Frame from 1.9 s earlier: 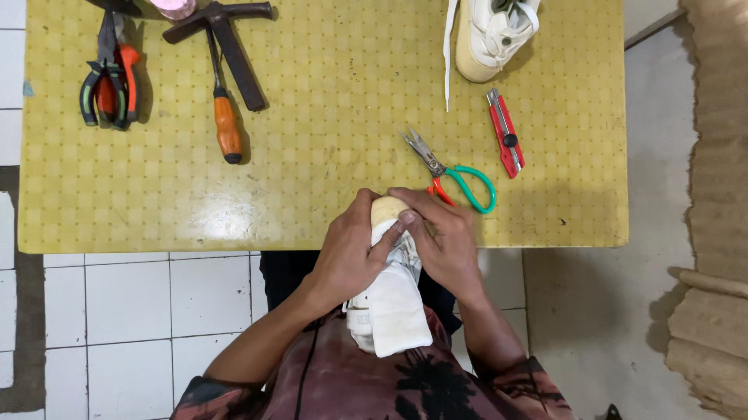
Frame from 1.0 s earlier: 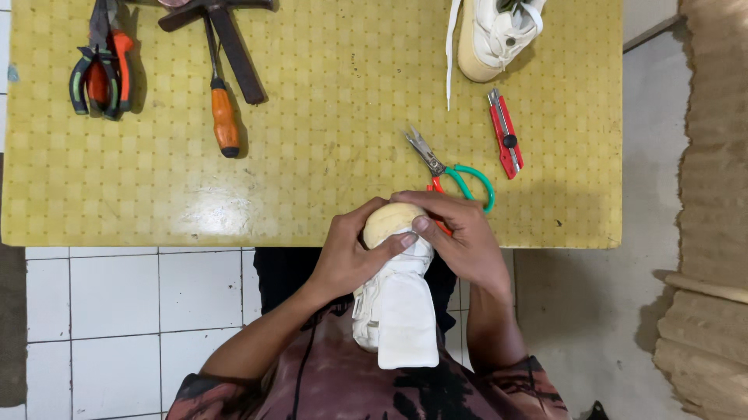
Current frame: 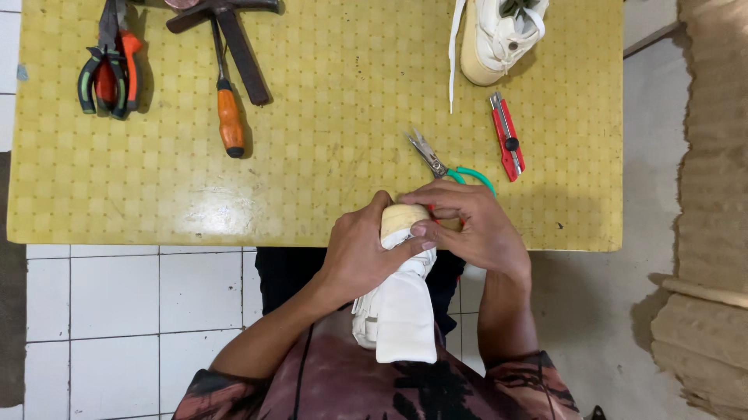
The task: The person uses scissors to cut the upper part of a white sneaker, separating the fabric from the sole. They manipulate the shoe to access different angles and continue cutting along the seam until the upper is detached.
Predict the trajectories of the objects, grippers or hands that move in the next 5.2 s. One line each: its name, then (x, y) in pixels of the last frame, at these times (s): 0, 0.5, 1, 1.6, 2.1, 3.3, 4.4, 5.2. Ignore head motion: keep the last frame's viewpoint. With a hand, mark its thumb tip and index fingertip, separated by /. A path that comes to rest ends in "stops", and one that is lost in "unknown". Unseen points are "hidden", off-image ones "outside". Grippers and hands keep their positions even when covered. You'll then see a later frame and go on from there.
white sneaker with cream sole, unlaced with loose tongue: (395, 280) (398, 278) (399, 271) (397, 266) (384, 246) (373, 235) (374, 208) (367, 221)
left hand: (434, 247)/(392, 230) (423, 241)/(400, 223) (399, 254)/(412, 224) (405, 245)/(389, 198) (375, 207)/(371, 176) (362, 213)/(376, 169) (364, 195)/(354, 154) (368, 221)/(351, 143)
right hand: (413, 236)/(403, 209) (420, 218)/(401, 204) (444, 202)/(413, 195) (401, 234)/(422, 174) (401, 195)/(421, 148) (400, 242)/(375, 208) (385, 292)/(393, 270) (365, 228)/(361, 224)

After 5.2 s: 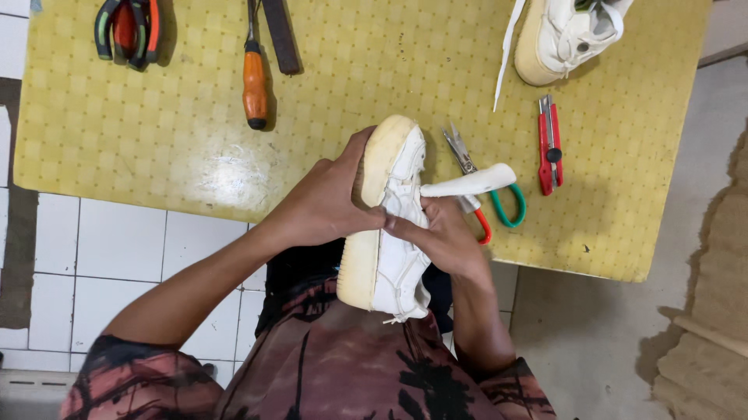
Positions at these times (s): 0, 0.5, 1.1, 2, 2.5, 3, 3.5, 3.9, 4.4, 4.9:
white sneaker with cream sole, unlaced with loose tongue: (389, 222) (377, 224) (372, 226) (377, 239) (374, 244) (384, 266) (383, 272) (382, 274) stops
left hand: (392, 226)/(384, 135) (361, 206)/(371, 138) (361, 182)/(378, 132) (350, 205)/(385, 140) (350, 223)/(381, 142) (375, 255)/(393, 180) (365, 259)/(387, 195) (368, 250)/(397, 199) (359, 268)/(399, 193) (363, 257)/(403, 199)
right hand: (385, 228)/(381, 222) (374, 226)/(377, 227) (371, 221)/(379, 237) (383, 255)/(401, 270) (379, 256)/(398, 269) (361, 280)/(414, 226) (366, 268)/(413, 252) (382, 261)/(420, 263) (377, 264)/(416, 264) (385, 262)/(420, 263)

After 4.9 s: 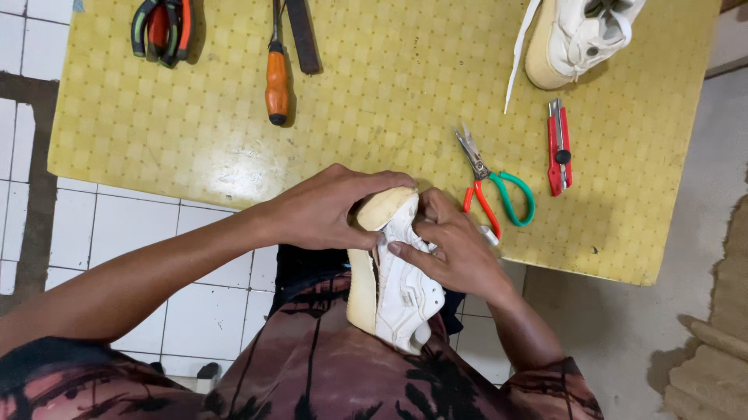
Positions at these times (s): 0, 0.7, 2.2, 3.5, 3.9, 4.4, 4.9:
left hand: (378, 245)/(418, 192) (395, 251)/(410, 194) (358, 254)/(401, 197) (382, 259)/(407, 217) (367, 265)/(403, 220) (383, 268)/(412, 222) (363, 263)/(420, 222)
right hand: (397, 254)/(431, 256) (380, 255)/(425, 249) (395, 249)/(374, 241) (379, 256)/(420, 264) (385, 261)/(425, 270) (387, 257)/(424, 268) (393, 269)/(426, 272)

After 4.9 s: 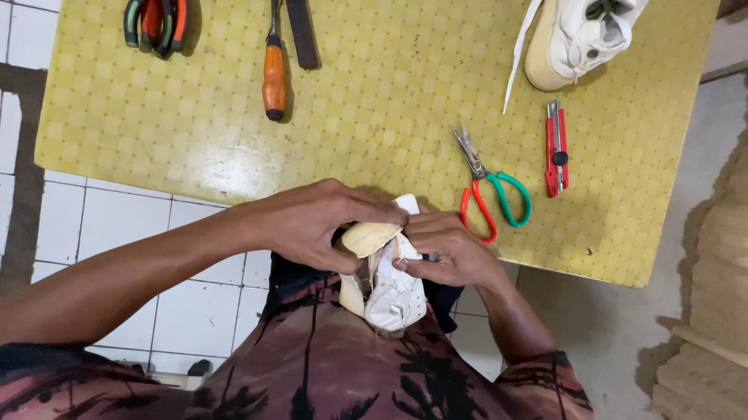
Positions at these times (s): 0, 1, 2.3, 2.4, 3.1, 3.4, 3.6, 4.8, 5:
white sneaker with cream sole, unlaced with loose tongue: (385, 271) (391, 274) (417, 243) (414, 248) (414, 247) (396, 249) (396, 249) (377, 213) (373, 216)
left hand: (360, 264)/(418, 224) (375, 277)/(408, 239) (394, 294)/(392, 299) (390, 300)/(395, 299) (398, 316)/(403, 250) (378, 331)/(380, 256) (361, 336)/(383, 259) (328, 280)/(337, 201) (315, 284)/(336, 211)
right hand: (390, 270)/(423, 274) (396, 275)/(427, 282) (405, 318)/(423, 302) (413, 334)/(422, 304) (378, 320)/(400, 274) (385, 339)/(406, 299) (410, 333)/(416, 300) (377, 280)/(339, 254) (359, 291)/(337, 261)

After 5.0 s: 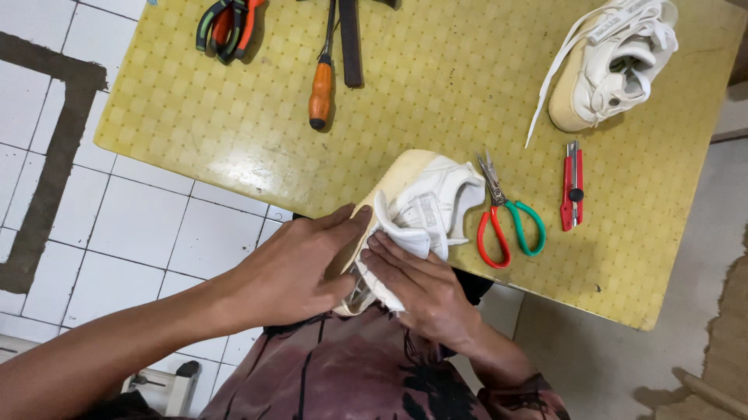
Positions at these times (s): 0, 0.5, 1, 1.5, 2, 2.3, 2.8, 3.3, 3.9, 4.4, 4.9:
white sneaker with cream sole, unlaced with loose tongue: (406, 224) (407, 221) (430, 213) (438, 214) (438, 211) (435, 209) (436, 209) (430, 207) (427, 209) (451, 206) (421, 231)
left hand: (345, 280)/(370, 216) (354, 278)/(371, 200) (389, 249)/(397, 199) (412, 254)/(421, 196) (407, 244)/(408, 200) (404, 227)/(394, 213) (405, 232)/(416, 188) (403, 217)/(411, 194) (397, 216)/(424, 164) (418, 226)/(451, 197) (403, 235)/(421, 197)
right hand: (384, 292)/(367, 262) (392, 280)/(392, 256) (416, 321)/(424, 282) (423, 237)/(499, 188) (420, 246)/(427, 234) (388, 270)/(428, 225) (410, 256)/(432, 216) (417, 246)/(420, 213) (481, 239)/(493, 219) (420, 250)/(437, 198) (403, 248)/(430, 201)

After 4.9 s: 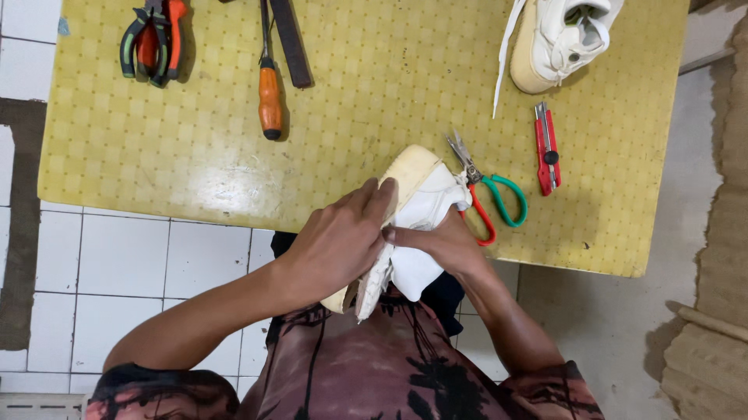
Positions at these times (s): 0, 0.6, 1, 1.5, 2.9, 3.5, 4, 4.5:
white sneaker with cream sole, unlaced with loose tongue: (400, 226) (392, 225) (396, 225) (391, 225) (389, 231) (390, 233) (379, 230) (380, 229)
left hand: (380, 236)/(392, 193) (368, 232)/(367, 223) (379, 231)/(401, 183) (375, 229)/(407, 182) (383, 228)/(414, 167) (383, 203)/(407, 164) (371, 193)/(412, 157) (380, 199)/(399, 159)
right hand: (385, 247)/(405, 191) (388, 245)/(395, 198) (384, 244)/(389, 192) (383, 242)/(377, 205) (410, 214)/(419, 229) (390, 176)/(400, 212) (385, 182)/(392, 204) (385, 194)/(413, 226)

